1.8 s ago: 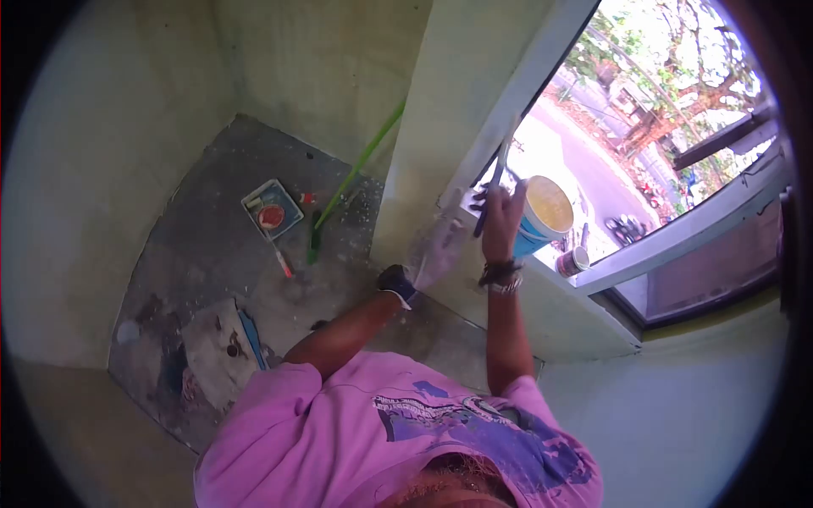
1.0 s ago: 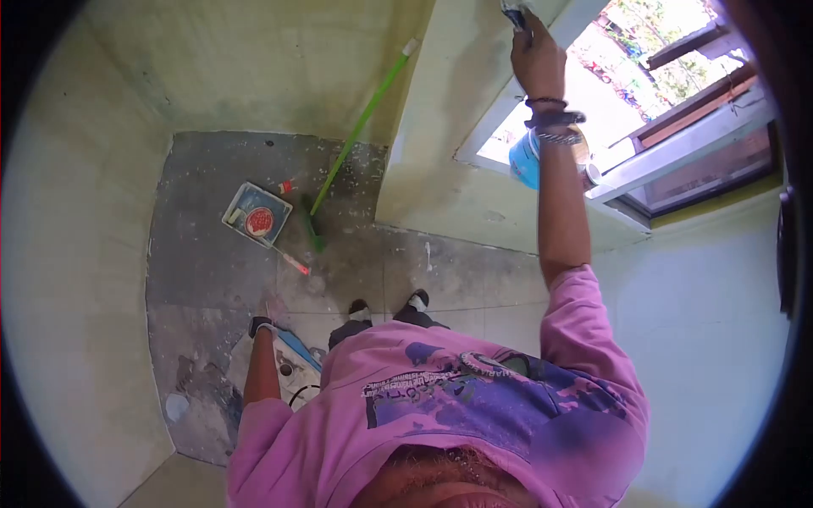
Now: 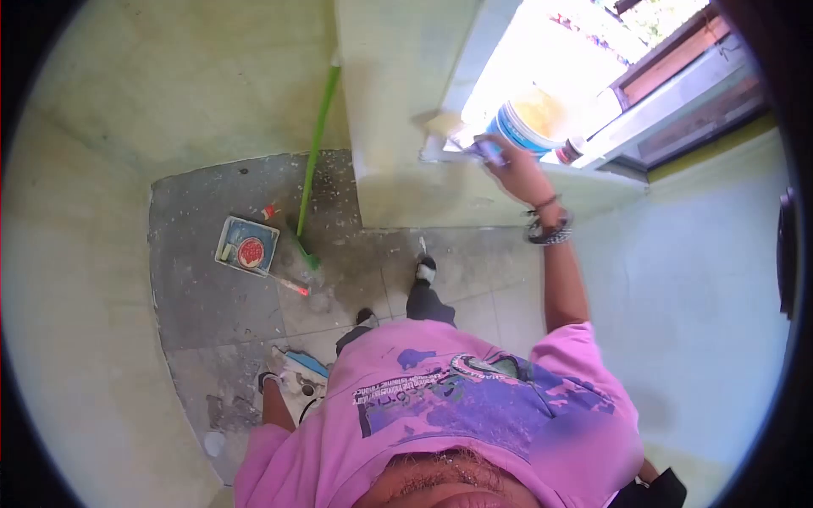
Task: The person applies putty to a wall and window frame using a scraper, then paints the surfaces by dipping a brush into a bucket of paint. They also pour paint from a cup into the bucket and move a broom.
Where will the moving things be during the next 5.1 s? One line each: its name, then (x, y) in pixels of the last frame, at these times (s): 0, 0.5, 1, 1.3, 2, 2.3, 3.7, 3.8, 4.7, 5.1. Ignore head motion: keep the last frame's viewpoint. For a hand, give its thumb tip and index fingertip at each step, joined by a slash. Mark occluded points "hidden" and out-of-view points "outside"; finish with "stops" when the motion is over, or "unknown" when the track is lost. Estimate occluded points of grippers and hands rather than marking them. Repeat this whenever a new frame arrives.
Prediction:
paintbrush with blue handle: (473, 142) (545, 114) (522, 132) (541, 114) (525, 119) (401, 144) (366, 161) (365, 168) (404, 179) (396, 123)
left hand: (275, 348)/(280, 354) (322, 310)/(322, 312) (339, 315)/(333, 313) (339, 307)/(334, 308) (290, 273)/(288, 272) (242, 283)/(247, 285) (219, 348)/(226, 360) (221, 347)/(229, 358) (227, 319)/(233, 321) (237, 297)/(242, 298)
right hand: (487, 162)/(482, 142) (560, 114)/(551, 109) (530, 127)/(527, 127) (557, 116)/(549, 114) (531, 149)/(535, 125) (403, 176)/(412, 156) (362, 183)/(367, 173) (359, 190)/(365, 180) (405, 186)/(408, 181) (396, 150)/(401, 138)

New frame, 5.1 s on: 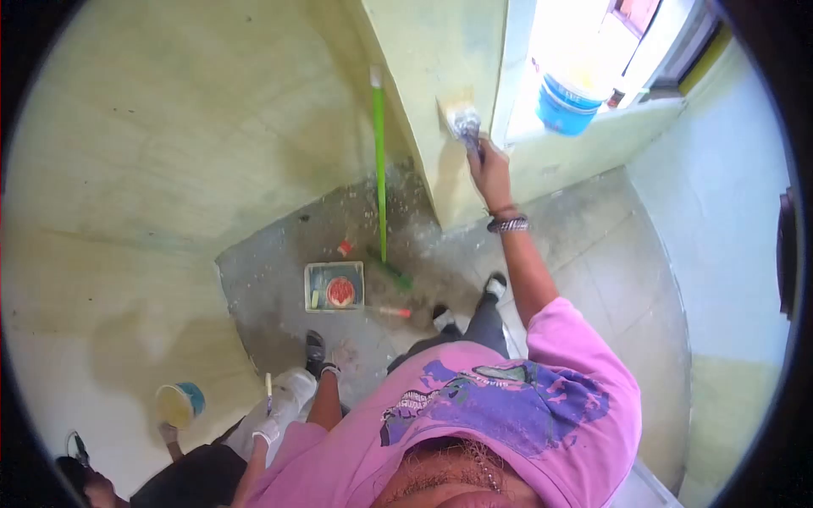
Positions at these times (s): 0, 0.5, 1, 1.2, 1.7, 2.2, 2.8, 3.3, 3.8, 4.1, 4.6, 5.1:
paintbrush with blue handle: (466, 124) outside outside outside (453, 236) (502, 219) (452, 324) (476, 267) (557, 296) (597, 340) (645, 355) (684, 264)
red printed mug with straw: (614, 98) (614, 98) (614, 98) (614, 98) (614, 98) (614, 98) (614, 87) (614, 93) (654, 119) (642, 141) (623, 168) (657, 309)
left hand: (349, 342)/(353, 340) (363, 304)/(370, 302) (384, 278)/(384, 290) (395, 279)/(400, 275) (463, 254)/(477, 260) (520, 224)/(518, 232) (461, 324)/(461, 333) (488, 276)/(489, 284) (570, 300)/(570, 308) (607, 336)/(611, 341) (649, 345)/(654, 342) (684, 258)/(685, 252)
right hand: (476, 152)/(476, 138) outside outside outside (469, 250)/(472, 236) (617, 176)/(616, 175) (612, 90)/(637, 80) (614, 91)/(632, 78) (655, 127)/(659, 104) (654, 148)/(653, 115) (640, 187)/(628, 148) (679, 307)/(666, 324)

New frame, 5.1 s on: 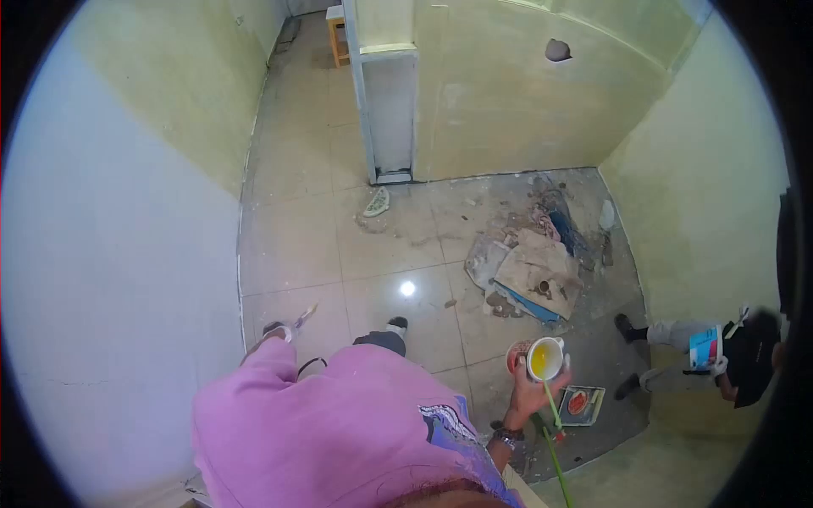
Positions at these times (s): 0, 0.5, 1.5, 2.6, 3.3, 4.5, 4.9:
paintbrush with blue handle: (300, 321) (254, 328) (256, 320) (239, 283) (245, 243) (325, 221) (290, 241)
red printed mug with straw: (540, 359) (437, 114) (393, 38) (393, 47) (391, 39) stops
left hand: (299, 330)/(291, 333) (258, 332)/(257, 342) (266, 321)/(268, 326) (247, 287)/(249, 294) (248, 254)/(241, 266) (321, 227)/(315, 230) (289, 253)/(283, 254)
right hand: (521, 355)/(565, 353) (415, 107)/(452, 93) (372, 34)/(395, 26) (383, 54)/(399, 48) (418, 158)/(421, 159) (418, 354)/(422, 368) (409, 402)/(416, 417)

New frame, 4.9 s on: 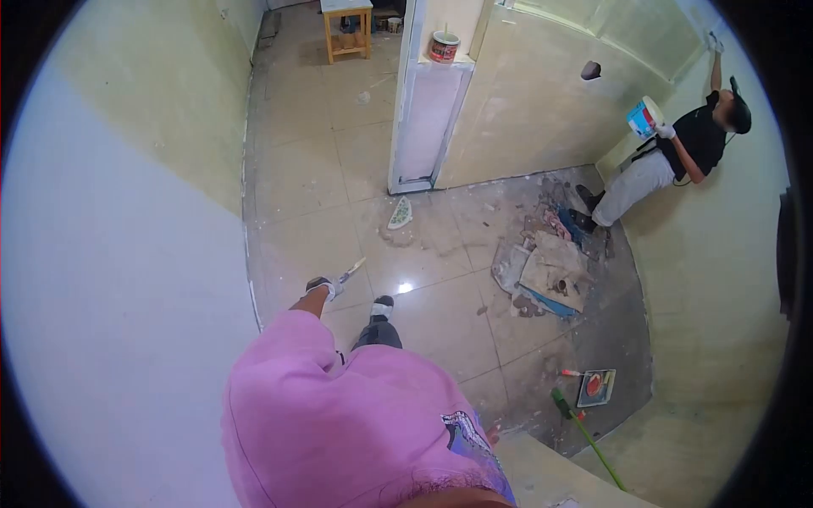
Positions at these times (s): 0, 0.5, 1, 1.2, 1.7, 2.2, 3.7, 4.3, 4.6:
paintbrush with blue handle: (346, 276) (508, 352) (458, 293) (444, 272) (430, 259) (430, 261) (544, 279) (542, 268) (546, 256)
left hand: (347, 290)/(337, 291) (491, 372)/(498, 366) (442, 317)/(448, 313) (423, 302)/(432, 299) (410, 277)/(421, 282) (411, 279)/(416, 290) (543, 295)/(539, 296) (543, 282)/(539, 281) (542, 271)/(539, 272)
right hand: (501, 418)/(502, 429) (529, 379)/(516, 363) (481, 317)/(460, 302) (467, 300)/(443, 289) (462, 281)/(451, 277) (472, 298)/(454, 281) (571, 294)/(555, 294) (567, 278)/(550, 279) (565, 269)/(548, 272)

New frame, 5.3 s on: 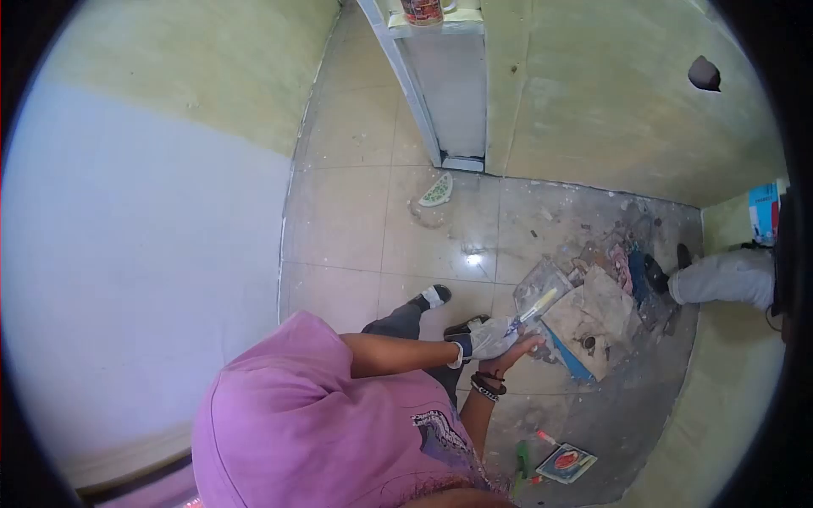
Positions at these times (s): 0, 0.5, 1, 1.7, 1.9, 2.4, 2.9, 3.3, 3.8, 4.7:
left hand: (515, 336)/(512, 333) (524, 333)/(520, 325) (526, 338)/(527, 329) (533, 344)/(538, 336) (534, 343)/(539, 332) (534, 337)/(537, 333) (534, 337)/(538, 333) (532, 337)/(535, 330) (540, 336)/(541, 333) (543, 335)/(541, 329)
right hand: (542, 340)/(527, 319) (548, 330)/(528, 310) (560, 331)/(540, 311) (567, 334)/(548, 321) (564, 333)/(547, 320) (561, 329)/(543, 320) (560, 328)/(542, 317) (557, 326)/(541, 313) (564, 325)/(552, 312) (566, 326)/(557, 313)

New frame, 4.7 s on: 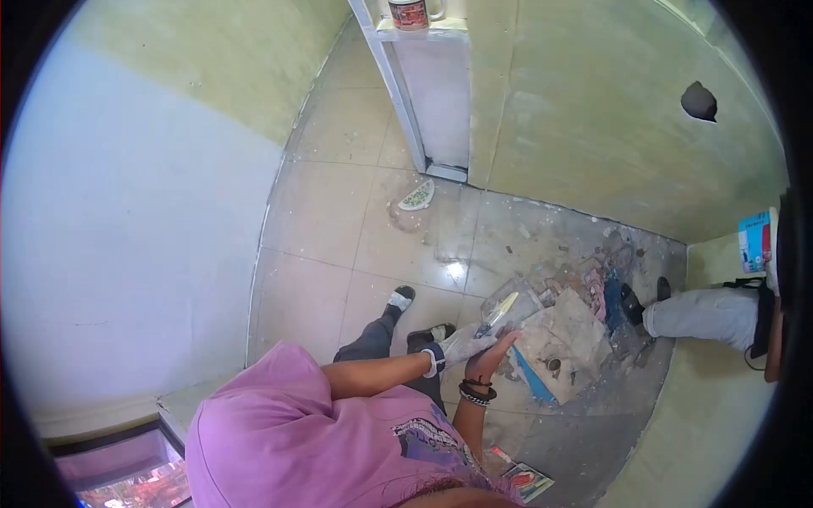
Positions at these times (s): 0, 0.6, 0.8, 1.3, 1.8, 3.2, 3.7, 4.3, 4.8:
paintbrush with blue handle: (492, 320) (495, 317) (493, 316) (475, 315) (420, 316) outside outside outside outside
left hand: (491, 342)/(492, 336) (490, 343)/(495, 332) (488, 341)/(492, 329) (471, 341)/(476, 328) (412, 341)/(421, 337) outside outside outside outside
right hand: (518, 336)/(512, 323) (523, 337)/(514, 320) (523, 338)/(516, 320) (533, 361)/(536, 326) outside/(520, 478) outside/(252, 505) outside (270, 504)/(274, 504) (269, 504)/(274, 503)

